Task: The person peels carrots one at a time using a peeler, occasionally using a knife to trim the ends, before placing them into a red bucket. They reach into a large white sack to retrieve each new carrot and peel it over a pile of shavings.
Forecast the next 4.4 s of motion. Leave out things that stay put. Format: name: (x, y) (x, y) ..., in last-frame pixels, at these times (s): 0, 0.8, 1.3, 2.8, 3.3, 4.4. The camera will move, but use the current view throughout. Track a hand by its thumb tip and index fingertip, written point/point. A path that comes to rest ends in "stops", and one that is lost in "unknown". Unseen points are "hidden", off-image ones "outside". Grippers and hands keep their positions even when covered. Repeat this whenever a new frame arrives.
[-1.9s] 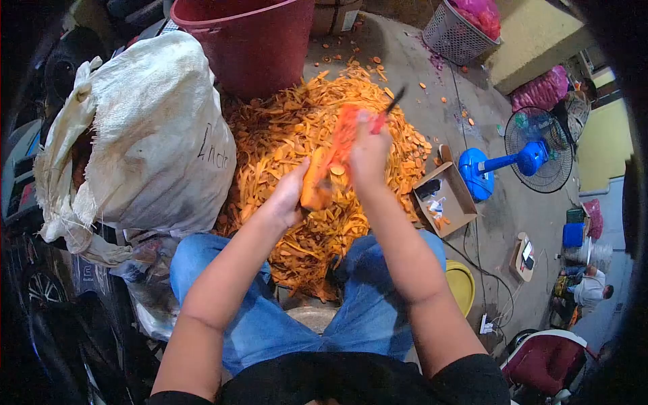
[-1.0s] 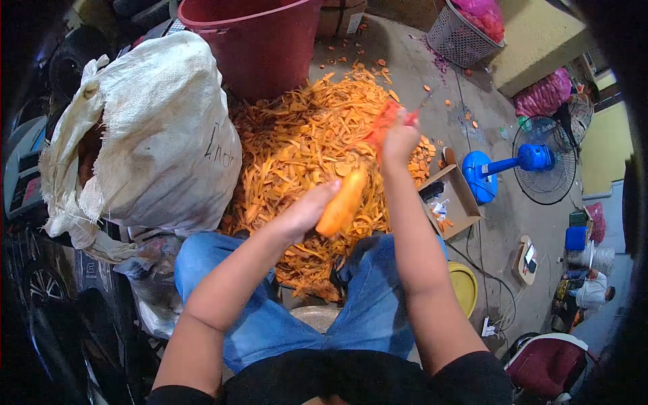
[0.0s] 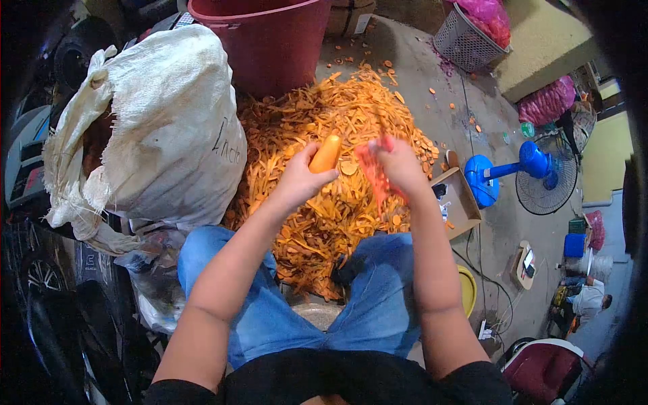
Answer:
orange carrot: (325, 156) (331, 189) (333, 163) (336, 196) outside hidden
orange-red plastic peeler: (374, 174) (348, 205) (351, 191) (351, 219) (344, 206) (344, 205)
red-handled knife: (384, 137) (351, 165) (363, 130) hidden (331, 177) (325, 180)
left hand: (338, 171)/(328, 150) (345, 207)/(347, 187) (325, 183)/(325, 150) (337, 218)/(341, 196) outside (122, 143)/(117, 143)
right hand: (375, 138)/(373, 148) (336, 174)/(338, 175) (349, 139)/(339, 143) (335, 195)/(341, 193) (338, 187)/(342, 187) (338, 190)/(343, 188)

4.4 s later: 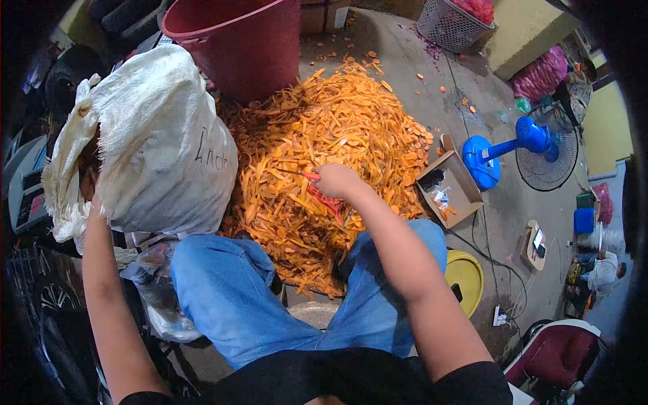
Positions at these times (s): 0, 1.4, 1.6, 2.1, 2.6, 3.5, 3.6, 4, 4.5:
large orange carrot: hidden (81, 151) (193, 124) (308, 164) (305, 179) (324, 202) (317, 190) (307, 193) (301, 190)
orange-red plastic peeler: (328, 199) (329, 196) (327, 181) (362, 139) (310, 158) (378, 123) (381, 120) (323, 142) (304, 159)
red-handled knife: (307, 176) (308, 168) (319, 155) (394, 109) (337, 125) (407, 110) (416, 108) (351, 118) (329, 129)
left hand: (113, 163)/(109, 164) (62, 194)/(80, 162) (154, 161)/(215, 134) (292, 145)/(318, 155) (296, 154)/(318, 156) (320, 174)/(334, 190) (313, 165)/(330, 178) (303, 161)/(319, 172) (293, 151)/(314, 159)
right hand: (320, 185)/(326, 183) (323, 180)/(326, 175) (322, 165)/(325, 165) (372, 110)/(363, 121) (322, 126)/(323, 137) (396, 107)/(393, 118) (402, 106)/(396, 115) (340, 115)/(342, 122) (318, 126)/(319, 136)

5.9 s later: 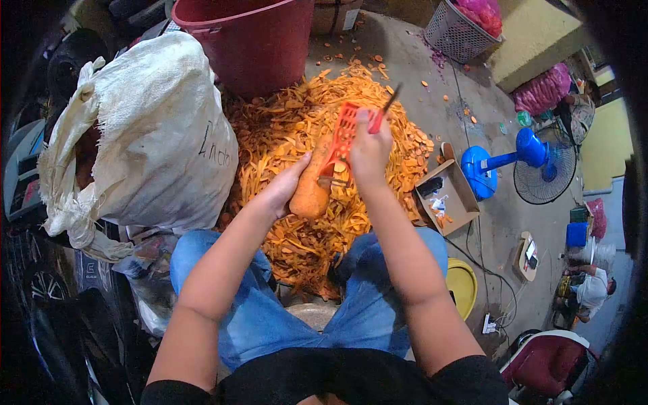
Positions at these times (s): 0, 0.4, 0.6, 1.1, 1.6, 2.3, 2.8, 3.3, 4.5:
large orange carrot: (314, 180) (305, 168) (306, 169) (304, 168) (299, 162) (305, 162) (307, 163) stops
orange-red plastic peeler: (342, 137) (353, 137) (351, 136) (348, 137) (350, 137) (349, 138) (344, 141) (332, 147) (337, 138)
left hand: (309, 153)/(329, 164) (296, 143)/(318, 152) (297, 145)/(319, 155) (294, 142)/(317, 150) (287, 139)/(313, 151) (294, 144)/(314, 151) (296, 147)/(312, 154) (298, 146)/(317, 153) (299, 147)/(318, 155)
right hand: (368, 111)/(364, 124) (375, 109)/(369, 121) (375, 108)/(369, 121) (369, 109)/(367, 126) (372, 109)/(367, 124) (369, 110)/(364, 122) (366, 112)/(358, 126) (356, 119)/(344, 135) (360, 111)/(355, 123)

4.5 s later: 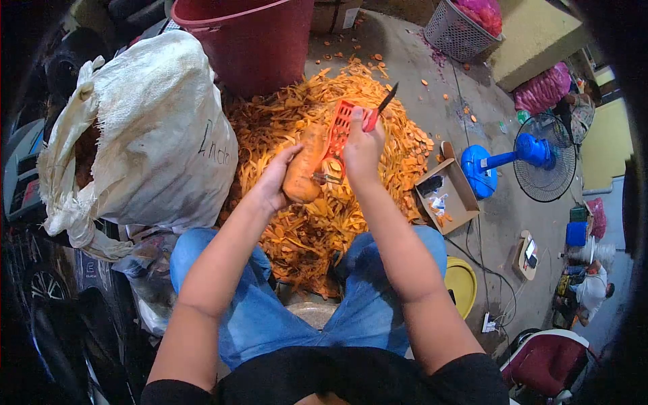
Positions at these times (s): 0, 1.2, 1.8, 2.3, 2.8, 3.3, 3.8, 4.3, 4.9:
large orange carrot: (306, 166) (303, 162) (308, 171) (326, 191) (302, 167) (307, 174) (328, 191) (305, 169) (315, 184)
orange-red plastic peeler: (337, 137) (357, 129) (322, 153) (383, 125) (322, 147) (315, 154) (382, 122) (352, 129) (324, 157)
red-handled knife: (380, 109) (401, 108) (359, 121) (422, 114) (363, 114) (347, 122) (419, 108) (394, 104) (363, 123)
left hand: (300, 146)/(318, 154) (295, 140)/(317, 147) (299, 145)/(320, 147) (325, 166)/(338, 179) (297, 138)/(319, 144) (296, 146)/(316, 147) (324, 163)/(339, 179) (297, 141)/(319, 150) (310, 155)/(330, 161)
right hand: (361, 109)/(355, 121) (381, 107)/(373, 117) (344, 121)/(338, 132) (404, 113)/(394, 121) (339, 117)/(332, 128) (334, 122)/(331, 133) (398, 108)/(393, 117) (375, 104)/(368, 118) (346, 125)/(341, 137)

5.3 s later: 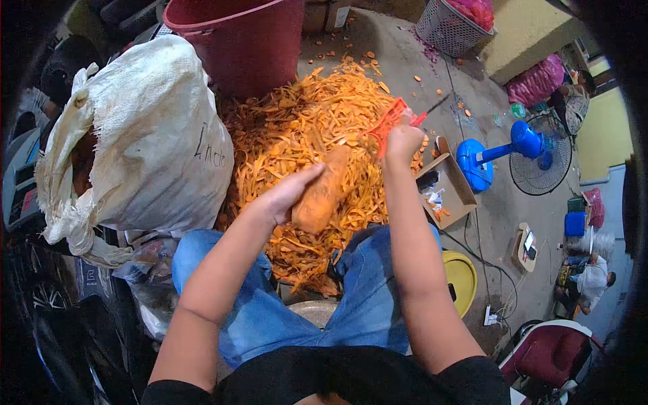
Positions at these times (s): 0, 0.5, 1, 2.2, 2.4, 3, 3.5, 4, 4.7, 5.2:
large orange carrot: (322, 190) (330, 199) (308, 185) (303, 171) (300, 167) (306, 182) (305, 175) (283, 154) (283, 151) (289, 158)
orange-red plastic peeler: (386, 123) (385, 123) (318, 150) (354, 131) (343, 136) (321, 153) (371, 120) (329, 173) (325, 188) (324, 175)
red-handled knife: (426, 112) (413, 116) (349, 123) (383, 109) (376, 105) (349, 124) (410, 102) (309, 143) (298, 159) (312, 149)
left hand: (320, 166)/(336, 180) (322, 171)/(336, 181) (302, 151)/(321, 157) (299, 151)/(315, 160) (293, 148)/(310, 155) (303, 153)/(323, 157) (308, 159)/(317, 157) (293, 156)/(294, 144) (295, 165)/(290, 134) (300, 175)/(297, 147)
right hand: (406, 110)/(397, 118) (405, 108)/(397, 116) (342, 117)/(340, 126) (377, 103)/(374, 114) (359, 109)/(357, 119) (337, 121)/(337, 131) (390, 101)/(386, 115) (324, 154)/(332, 150) (320, 169)/(320, 161) (324, 155)/(333, 150)

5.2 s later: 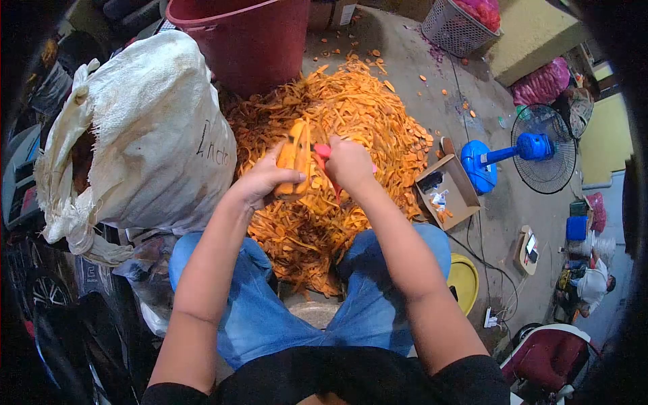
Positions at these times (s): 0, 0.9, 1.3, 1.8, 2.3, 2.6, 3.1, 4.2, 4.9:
large orange carrot: (294, 158) (288, 141) (291, 144) (291, 148) (297, 167) (280, 153) (311, 156) (292, 140) (299, 146)
orange-red plastic peeler: (329, 175) (327, 179) (326, 180) (325, 182) (341, 188) (306, 203) (345, 177) (325, 179) (322, 184)
red-handled knife: (317, 149) (313, 138) (317, 140) (316, 144) (340, 160) (297, 141) (350, 120) (305, 154) (313, 149)
left hand: (305, 177)/(302, 146) (292, 161)/(282, 138) (294, 163)/(289, 137) (291, 166)/(287, 136) (313, 193)/(315, 163) (277, 141)/(276, 130) (284, 144)/(294, 144) (303, 162)/(299, 159) (321, 169)/(317, 163)
right hand: (329, 155)/(338, 150) (331, 154)/(333, 150) (325, 154)/(328, 152) (320, 158)/(323, 159) (340, 175)/(348, 177) (290, 164)/(282, 170) (337, 132)/(330, 135) (327, 153)/(330, 150) (327, 150)/(333, 151)

